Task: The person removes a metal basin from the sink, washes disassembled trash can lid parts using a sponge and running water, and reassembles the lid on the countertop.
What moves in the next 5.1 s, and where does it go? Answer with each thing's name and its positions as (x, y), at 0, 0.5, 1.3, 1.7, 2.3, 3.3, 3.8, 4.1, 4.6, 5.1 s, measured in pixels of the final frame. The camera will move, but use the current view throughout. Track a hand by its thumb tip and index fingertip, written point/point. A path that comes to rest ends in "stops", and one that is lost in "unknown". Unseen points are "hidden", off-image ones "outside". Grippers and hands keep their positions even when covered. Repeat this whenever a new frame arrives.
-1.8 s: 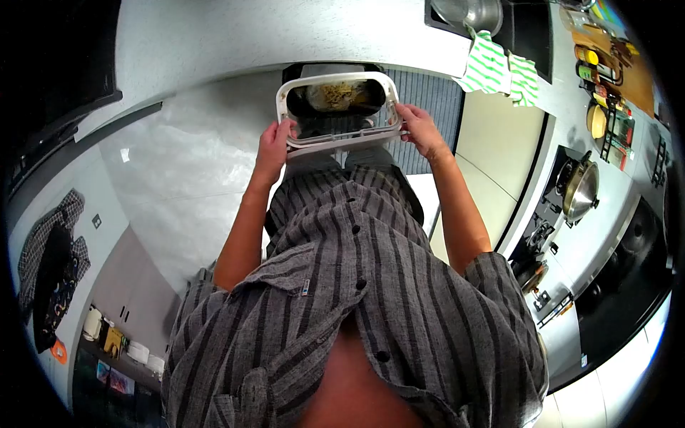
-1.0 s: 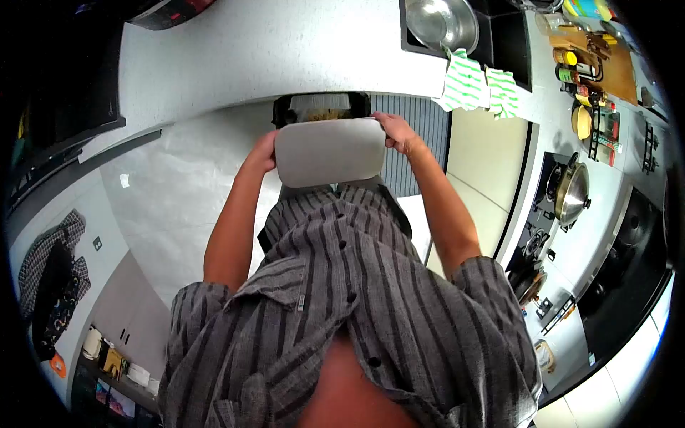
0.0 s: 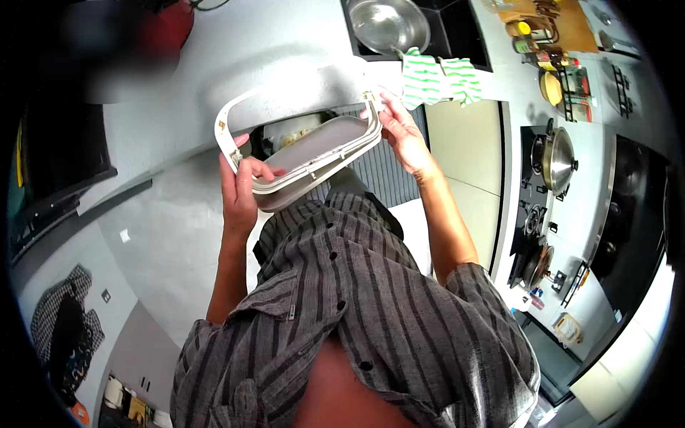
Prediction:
white plastic lid frame: (299, 128) (325, 103) (351, 52) (355, 40) (391, 14) outside (437, 6) (440, 9) (442, 3) (451, 0)
gray lid flap: (314, 164) (336, 150) (380, 86) (378, 72) (398, 47) (436, 20) (443, 27) (456, 28) (452, 23) (460, 20)
round metal basin: (389, 25) (389, 25) (375, 25) (407, 19) (510, 48) (515, 69) stops
left hand: (241, 161)/(247, 136) (255, 122)/(263, 115) (323, 67)/(315, 72) (324, 48)/(315, 53) (349, 9)/(348, 13) outside (427, 7)/(424, 7) (423, 11)/(420, 10) (432, 4)/(428, 2) (442, 1)/(438, 0)
right hand: (381, 114)/(375, 89) (405, 99)/(396, 84) (417, 40)/(422, 42) (439, 22)/(440, 24) (525, 83)/(529, 85) (493, 46)/(493, 36) outside (451, 1)/outside outside outside

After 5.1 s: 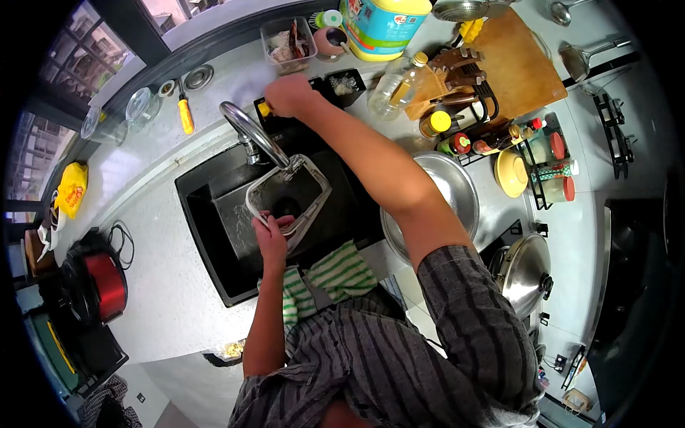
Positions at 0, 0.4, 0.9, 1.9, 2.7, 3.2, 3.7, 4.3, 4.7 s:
white plastic lid frame: (288, 196) (280, 197) (274, 209) (268, 220) (272, 207) (296, 208) (274, 206) (299, 197) (304, 198)
gray lid flap: (306, 223) (301, 220) (295, 237) (290, 245) (292, 233) (304, 242) (288, 238) (316, 223) (308, 231)
black scouring sponge: hidden (345, 88) (300, 178) (300, 184) (281, 194) (267, 202) (307, 182) (271, 195) (291, 186)
left hand: (270, 216)/(269, 212) (262, 216)/(263, 212) (254, 228)/(256, 223) (245, 238)/(247, 234) (252, 225)/(255, 221) (268, 216)/(271, 214) (245, 217)/(249, 214) (277, 207)/(276, 199) (278, 212)/(280, 202)
right hand: (274, 110)/(278, 107) (347, 90)/(347, 82) (300, 182)/(301, 177) (293, 185)/(292, 178) (288, 164)/(290, 146) (262, 193)/(255, 187) (306, 178)/(305, 173) (269, 194)/(268, 182) (285, 184)/(279, 179)

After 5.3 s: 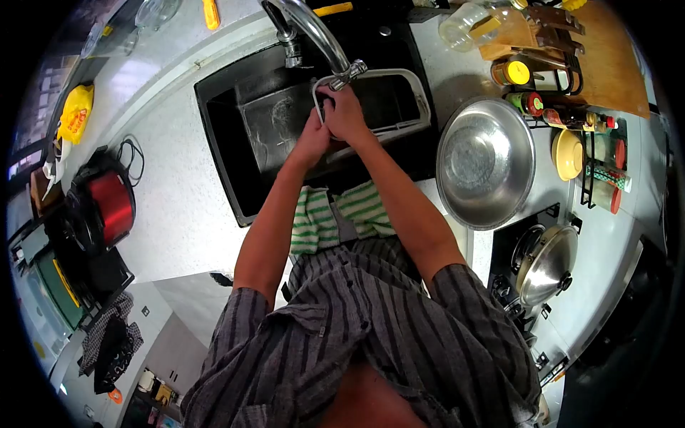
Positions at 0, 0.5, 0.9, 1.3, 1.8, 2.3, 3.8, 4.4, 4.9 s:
white plastic lid frame: (371, 108) (374, 108) (369, 122) (329, 98) (295, 108) (295, 116) (355, 127) (358, 124) (362, 121)
gray lid flap: (383, 139) (386, 140) (363, 161) (358, 101) (347, 141) stops
black scouring sponge: (326, 102) (328, 101) (336, 116) (317, 121) (365, 93) (352, 102) (321, 93) (324, 99) (331, 98)
left hand: (334, 115)/(335, 102) (335, 120)/(336, 105) (330, 131)/(334, 109) (299, 110)/(299, 94) (258, 129)/(261, 117) (267, 138)/(267, 129) (304, 118)/(319, 117) (310, 110)/(322, 107) (316, 112)/(329, 108)
right hand: (326, 97)/(320, 88) (330, 99)/(325, 93) (341, 112)/(325, 109) (337, 130)/(322, 128) (370, 92)/(362, 85) (347, 106)/(351, 97) (320, 96)/(311, 84) (317, 99)/(316, 89) (334, 102)/(323, 94)

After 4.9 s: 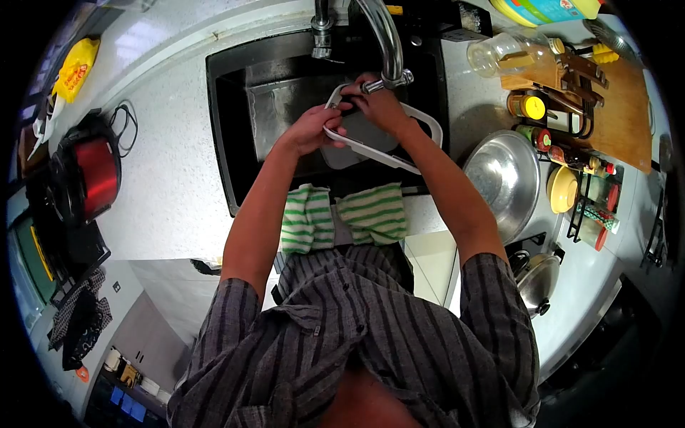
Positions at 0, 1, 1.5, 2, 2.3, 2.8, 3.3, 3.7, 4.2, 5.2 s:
white plastic lid frame: (382, 128) (391, 128) (385, 134) (372, 138) (372, 149) (363, 173) (358, 169) (354, 163) (346, 161) (337, 151)
black scouring sponge: (352, 98) (358, 98) (360, 89) (362, 79) (345, 101) (348, 117) (333, 113) (315, 128) (302, 139) (284, 145)
left hand: (337, 110)/(350, 108) (348, 107)/(360, 103) (345, 113)/(355, 110) (326, 123)/(335, 118) (327, 131)/(337, 127) (321, 150)/(335, 141) (316, 152)/(329, 142) (302, 160)/(307, 134) (296, 166)/(300, 143) (288, 157)/(289, 125)
right hand: (355, 103)/(345, 93) (358, 91)/(356, 84) (356, 79)/(344, 69) (353, 75)/(349, 67) (337, 100)/(338, 89) (339, 117)/(335, 109) (334, 114)/(336, 91) (312, 130)/(318, 113) (311, 131)/(304, 124) (289, 145)/(276, 136)

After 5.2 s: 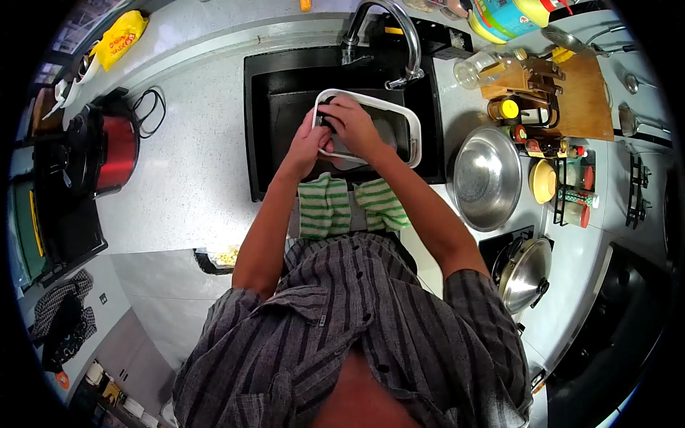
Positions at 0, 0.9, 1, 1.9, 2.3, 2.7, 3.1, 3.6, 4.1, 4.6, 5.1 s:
white plastic lid frame: (366, 128) (337, 118) (334, 119) (352, 145) (350, 146) (331, 144) (339, 155) (333, 159) (321, 138) (323, 138) (341, 141)
black scouring sponge: (326, 120) (378, 105) (372, 110) (300, 117) (312, 113) (366, 110) (368, 106) (341, 96) (373, 119) (370, 117) (347, 93)
left hand: (328, 130)/(328, 108) (296, 130)/(292, 104) (295, 133)/(291, 106) (304, 127)/(308, 127) (303, 129)/(309, 126) (284, 135)/(290, 124) (287, 136)/(287, 126) (320, 129)/(314, 141) (295, 125)/(297, 134) (297, 124)/(299, 134) (314, 126)/(316, 134)
right hand: (330, 120)/(321, 111) (374, 103)/(374, 94) (369, 107)/(368, 97) (302, 117)/(296, 105) (310, 116)/(309, 104) (362, 110)/(366, 99) (365, 105)/(364, 95) (345, 103)/(339, 86) (364, 118)/(366, 107) (361, 116)/(368, 104) (342, 99)/(351, 84)

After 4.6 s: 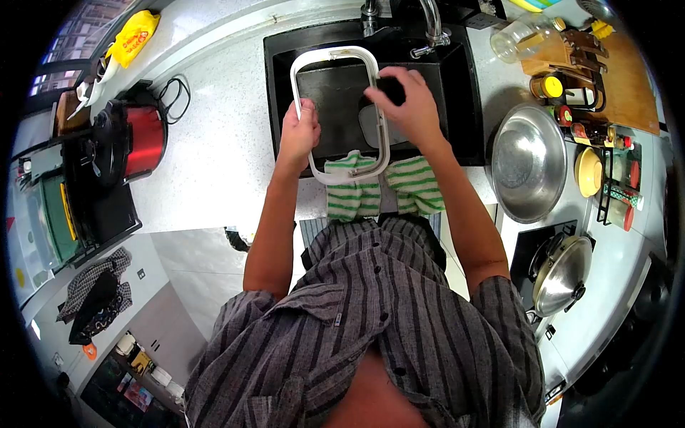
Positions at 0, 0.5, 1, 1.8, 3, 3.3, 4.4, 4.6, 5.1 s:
white plastic lid frame: (340, 114) (359, 117) (362, 114) (364, 122) (343, 121) (345, 116) (354, 116) (355, 122) (358, 121)
black scouring sponge: (390, 90) (360, 64) (380, 63) (338, 79) (357, 57) (353, 70) (335, 58) (349, 64) (350, 69)
left hand: (312, 101)/(315, 111) (329, 102)/(332, 111) (335, 102)/(339, 105) (307, 69)/(322, 84) (305, 76)/(305, 84) (300, 72)/(302, 81) (306, 73)/(319, 72) (307, 78)/(320, 76) (313, 80)/(325, 80)
right hand: (379, 89)/(387, 75) (357, 71)/(364, 54) (371, 65)/(376, 53) (343, 90)/(338, 79) (360, 55)/(352, 34) (346, 76)/(344, 58) (342, 72)/(334, 54) (353, 72)/(342, 57) (354, 75)/(345, 61)

